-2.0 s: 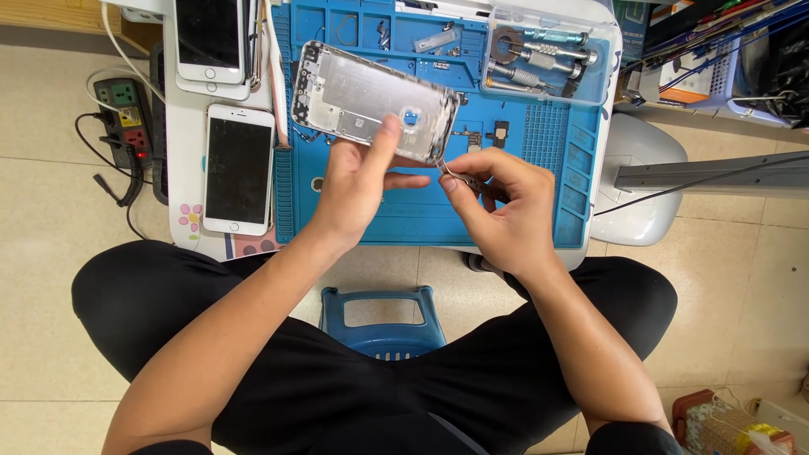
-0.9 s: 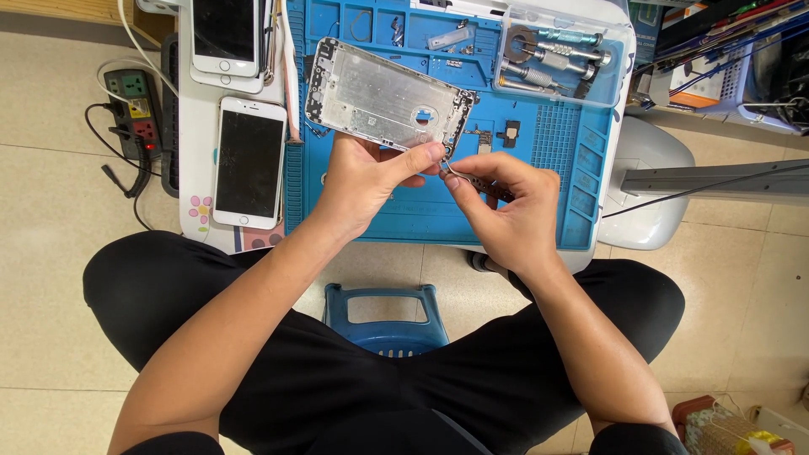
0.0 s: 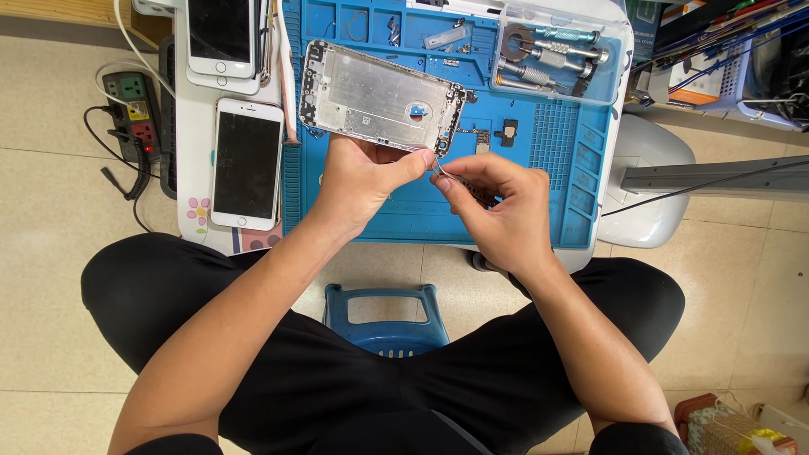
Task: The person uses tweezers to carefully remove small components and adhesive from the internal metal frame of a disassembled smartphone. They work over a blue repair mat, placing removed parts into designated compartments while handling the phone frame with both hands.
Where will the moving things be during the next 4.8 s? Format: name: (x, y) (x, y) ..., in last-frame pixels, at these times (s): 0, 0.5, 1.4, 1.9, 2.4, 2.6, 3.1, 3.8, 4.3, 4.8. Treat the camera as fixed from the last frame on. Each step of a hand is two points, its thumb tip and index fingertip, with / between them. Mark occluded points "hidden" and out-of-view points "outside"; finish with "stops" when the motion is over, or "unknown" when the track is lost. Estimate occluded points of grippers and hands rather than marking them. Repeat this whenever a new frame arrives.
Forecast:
silver phone back housing: (382, 99) (384, 101) (398, 110) (396, 107) (389, 99) (393, 101) (416, 117) (448, 91) (481, 65) (438, 81)
curved metal tweezers: (475, 188) (509, 151) (505, 160) (504, 158) (511, 159) (509, 160) (515, 140) (541, 133) (564, 120) (519, 137)
left hand: (433, 152)/(416, 110) (434, 158)/(416, 113) (440, 175)/(428, 125) (437, 175)/(423, 124) (437, 159)/(417, 114) (442, 166)/(418, 108) (447, 190)/(441, 141) (404, 101)/(400, 101) (307, 4)/outside (409, 88)/(414, 82)
right hand: (442, 178)/(438, 173) (494, 137)/(484, 125) (476, 143)/(467, 141) (479, 146)/(468, 145) (483, 143)/(476, 136) (478, 145)/(474, 136) (487, 133)/(484, 129) (513, 124)/(513, 135) (540, 106)/(536, 115) (487, 127)/(485, 127)

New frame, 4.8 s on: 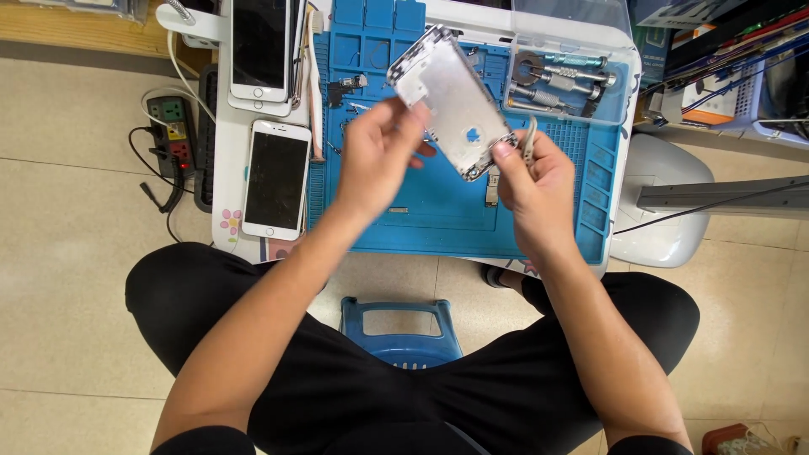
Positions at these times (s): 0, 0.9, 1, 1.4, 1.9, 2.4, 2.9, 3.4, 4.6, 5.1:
silver phone back housing: (453, 104) (437, 150) (441, 154) (440, 153) (433, 151) (430, 154) (428, 153) (428, 154) (421, 147) (418, 147)
curved metal tweezers: (528, 154) (515, 194) (515, 197) (535, 195) (567, 188) (514, 208) (509, 207) (508, 206) (505, 208) (501, 214)
left hand: (426, 110)/(431, 104) (448, 162)/(447, 161) (452, 166)/(451, 163) (446, 169)/(455, 158) (435, 162)/(439, 165) (435, 166)/(439, 171) (432, 169)/(432, 173) (431, 170)/(434, 173) (425, 162)/(421, 172) (430, 157)/(427, 160)
right hand: (498, 145)/(497, 144) (492, 186)/(486, 174) (495, 188)/(487, 177) (553, 179)/(524, 172) (512, 175)/(503, 165) (470, 202)/(470, 198) (467, 198)/(466, 202) stops

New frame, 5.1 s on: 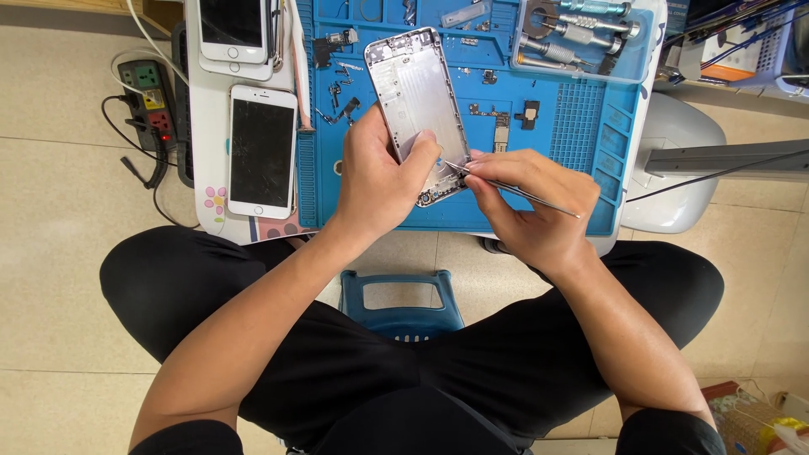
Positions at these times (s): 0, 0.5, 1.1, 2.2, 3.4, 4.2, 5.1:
left hand: (432, 126)/(429, 130) (431, 129)/(430, 130) (428, 130)/(428, 130) (430, 128)/(427, 131) (433, 130)/(431, 131) (424, 139)/(432, 136) (426, 143)/(433, 143)

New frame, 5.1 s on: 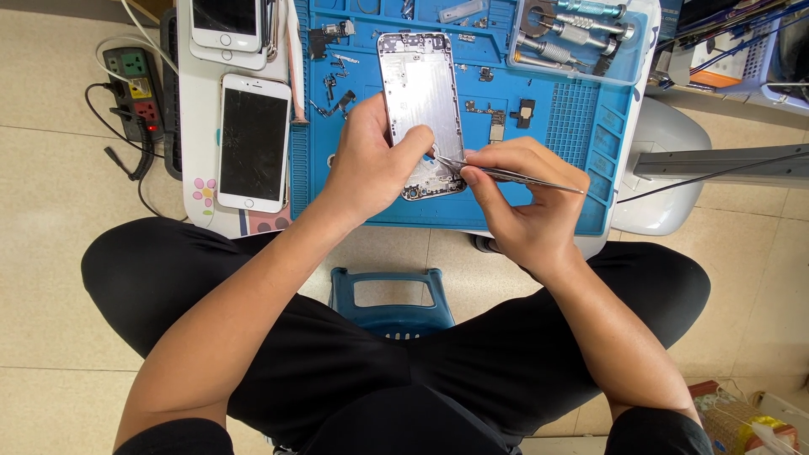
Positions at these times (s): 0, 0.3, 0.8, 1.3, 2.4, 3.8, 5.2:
silver phone back housing: (423, 114) (422, 117) (432, 127) (437, 129) (443, 132) (523, 84) (512, 93)
curved metal tweezers: (512, 177) (510, 181) (518, 178) (549, 158) (529, 169) (609, 153) (597, 160)
left hand: (424, 137)/(431, 137) (425, 138)/(432, 138) (433, 147)/(444, 145) (459, 152)/(426, 82) (453, 132)/(463, 132) outside outside/(350, 38)
right hand: (464, 161)/(465, 159) (467, 162)/(465, 166) (475, 159)/(475, 161) (502, 144)/(503, 144) (484, 147)/(486, 147) (551, 103)/(570, 114) (544, 109)/(563, 122)

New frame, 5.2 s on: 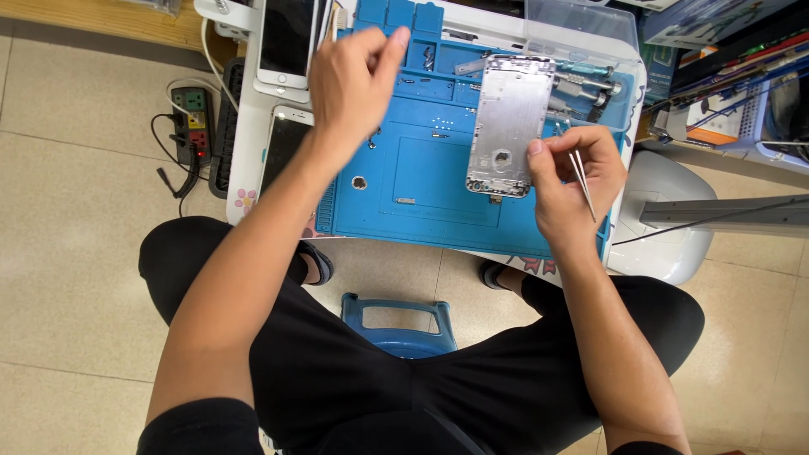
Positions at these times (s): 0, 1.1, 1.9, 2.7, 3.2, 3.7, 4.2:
silver phone back housing: (509, 125) (417, 136) (426, 152) stops
curved metal tweezers: (582, 182) (502, 182) (480, 214) stops
left hand: (405, 33)/(380, 78) (381, 89)/(447, 105) (395, 108)/(454, 129) (388, 114)/(451, 125) stops
right hand: (536, 139)/(552, 150) (514, 175)/(514, 163) (450, 200)/(443, 187) (450, 198)/(441, 186) stops

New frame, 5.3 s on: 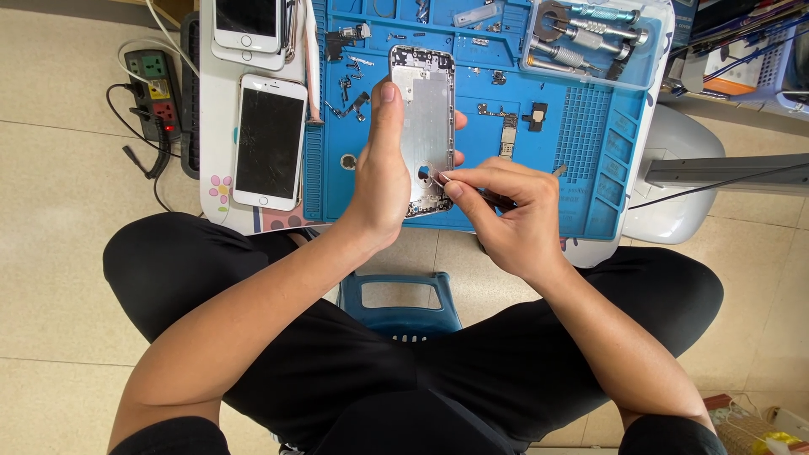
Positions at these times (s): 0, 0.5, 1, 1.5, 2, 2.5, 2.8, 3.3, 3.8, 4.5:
silver phone back housing: (422, 130) (425, 128) (428, 130) (430, 130) (417, 120) (424, 125) (425, 125) (453, 147) (459, 155) (462, 164)
curved metal tweezers: (488, 196) (487, 196) (488, 196) (489, 195) (504, 179) (499, 177) (500, 178) (549, 158) (540, 161) (538, 141)
left hand: (385, 89)/(448, 92) (387, 84)/(450, 91) (392, 91)/(444, 89) (396, 92)/(449, 90) (378, 71)/(447, 83) (387, 74)/(457, 88) (391, 74)/(459, 90) (451, 129)/(450, 46) (474, 131)/(481, 137) (489, 188)/(490, 176)
right hand: (450, 181)/(441, 177) (449, 184)/(442, 177) (448, 184)/(441, 177) (451, 182)/(444, 177) (477, 165)/(495, 137) (463, 174)/(468, 164) (464, 174)/(469, 171) (508, 144)/(518, 144) (502, 145)/(505, 156) (497, 134)/(500, 156)

